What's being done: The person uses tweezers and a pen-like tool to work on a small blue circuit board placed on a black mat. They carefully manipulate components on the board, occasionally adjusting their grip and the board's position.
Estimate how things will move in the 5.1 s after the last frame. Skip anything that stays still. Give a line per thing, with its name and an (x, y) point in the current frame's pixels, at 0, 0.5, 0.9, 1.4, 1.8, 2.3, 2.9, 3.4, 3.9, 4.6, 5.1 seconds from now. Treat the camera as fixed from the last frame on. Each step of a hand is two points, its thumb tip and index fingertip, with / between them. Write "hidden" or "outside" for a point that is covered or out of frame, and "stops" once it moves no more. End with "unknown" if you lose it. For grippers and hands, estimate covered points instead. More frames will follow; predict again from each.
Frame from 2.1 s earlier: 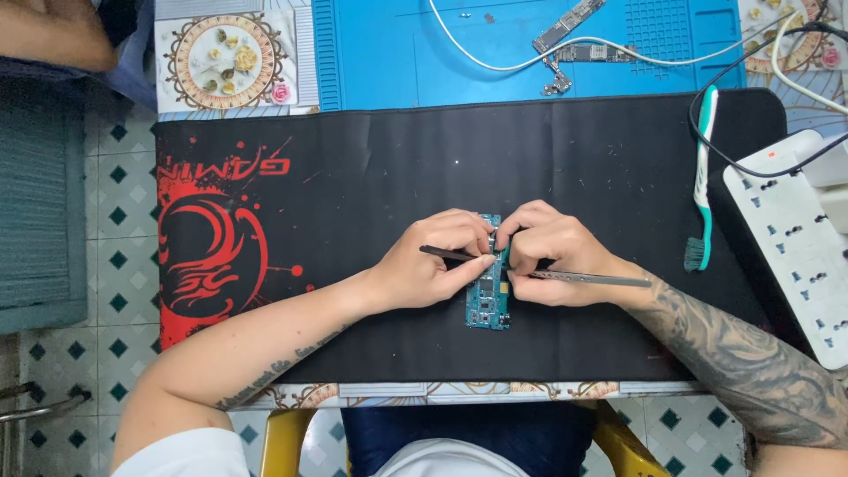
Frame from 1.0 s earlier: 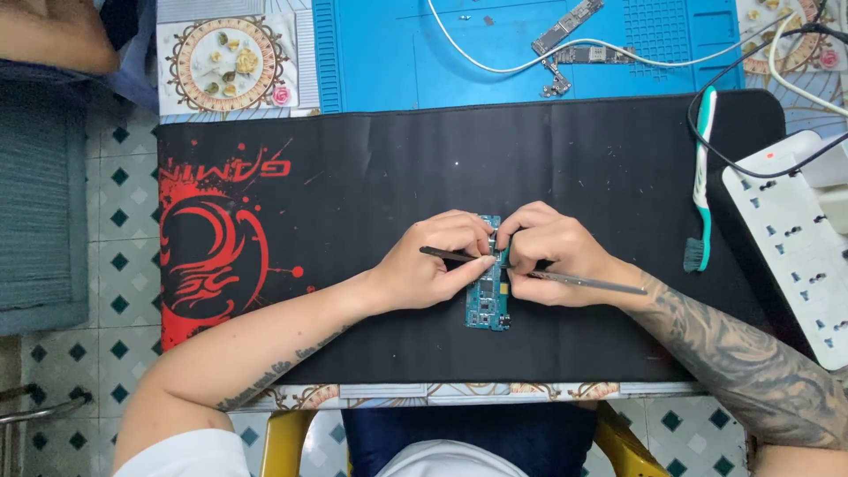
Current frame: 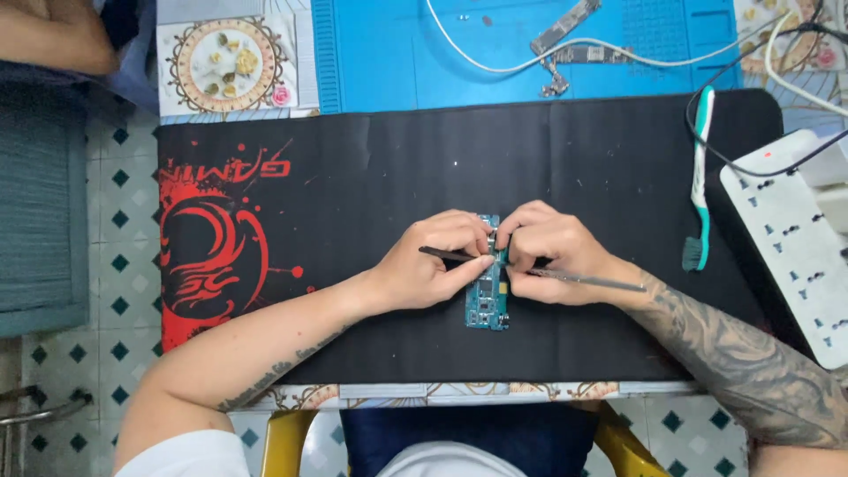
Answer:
small blue circuit board: (486, 273) (487, 272) (486, 270) (488, 272) (488, 273) (488, 273) (467, 271) (484, 256) (499, 263) (515, 238) (526, 237)
silver metal tweezers: (575, 277) (574, 284) (576, 279) (580, 240) (584, 249) (578, 250) (494, 309) (564, 254) (558, 261) (610, 212) (619, 223)
black pen-like tool: (457, 256) (459, 256) (458, 253) (434, 230) (452, 252) (450, 260) (422, 224) (451, 246) (466, 251) (479, 236) (502, 230)
left hand: (490, 258)/(474, 266) (491, 256)/(472, 265) (489, 254)/(471, 265) (478, 228)/(462, 237) (488, 257)/(474, 262) (494, 272)/(466, 276) (441, 203)/(457, 233) (479, 234)/(477, 252) (507, 243)/(512, 248) (517, 236)/(505, 236) (535, 229)/(520, 232)
right hand: (507, 267)/(525, 280) (508, 268)/(526, 281) (505, 270)/(528, 282) (520, 233)/(529, 228) (518, 246)/(534, 251) (522, 223)/(509, 228) (478, 302)/(464, 273) (512, 240)/(516, 226) (511, 234)/(513, 236) (558, 197)/(545, 196) (546, 220)/(571, 225)

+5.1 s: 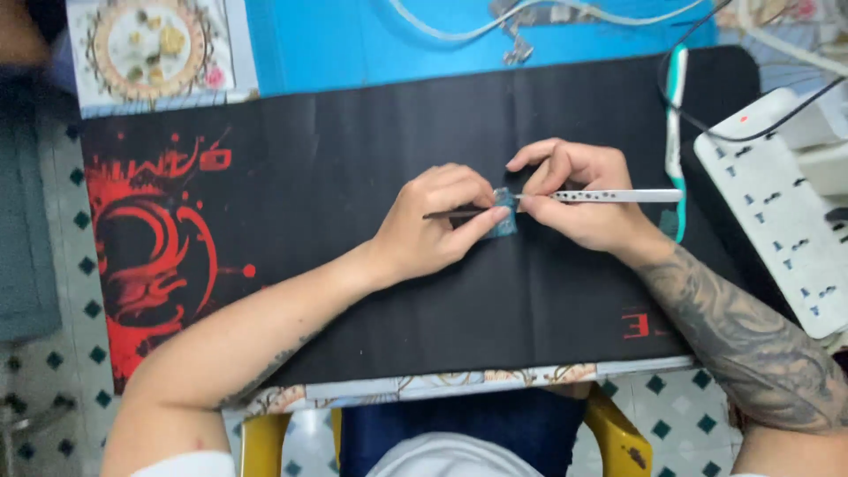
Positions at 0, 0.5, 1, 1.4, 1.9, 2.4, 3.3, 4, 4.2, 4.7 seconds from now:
small blue circuit board: (493, 219) (498, 218) (500, 213) (496, 215) (499, 216) (503, 218) (513, 220) stops
left hand: (502, 209)/(486, 213) (501, 207)/(487, 219) (501, 208)/(487, 221) (498, 209)/(484, 222) (498, 210)/(484, 223) (502, 214)/(487, 224) (513, 216)/(493, 229) stops
right hand: (516, 197)/(543, 201) (529, 212)/(540, 220) (532, 211)/(544, 222) (531, 211)/(546, 221) (532, 212)/(548, 225) (538, 178)/(545, 182) (531, 213)/(549, 220) (529, 221)/(545, 226) stops

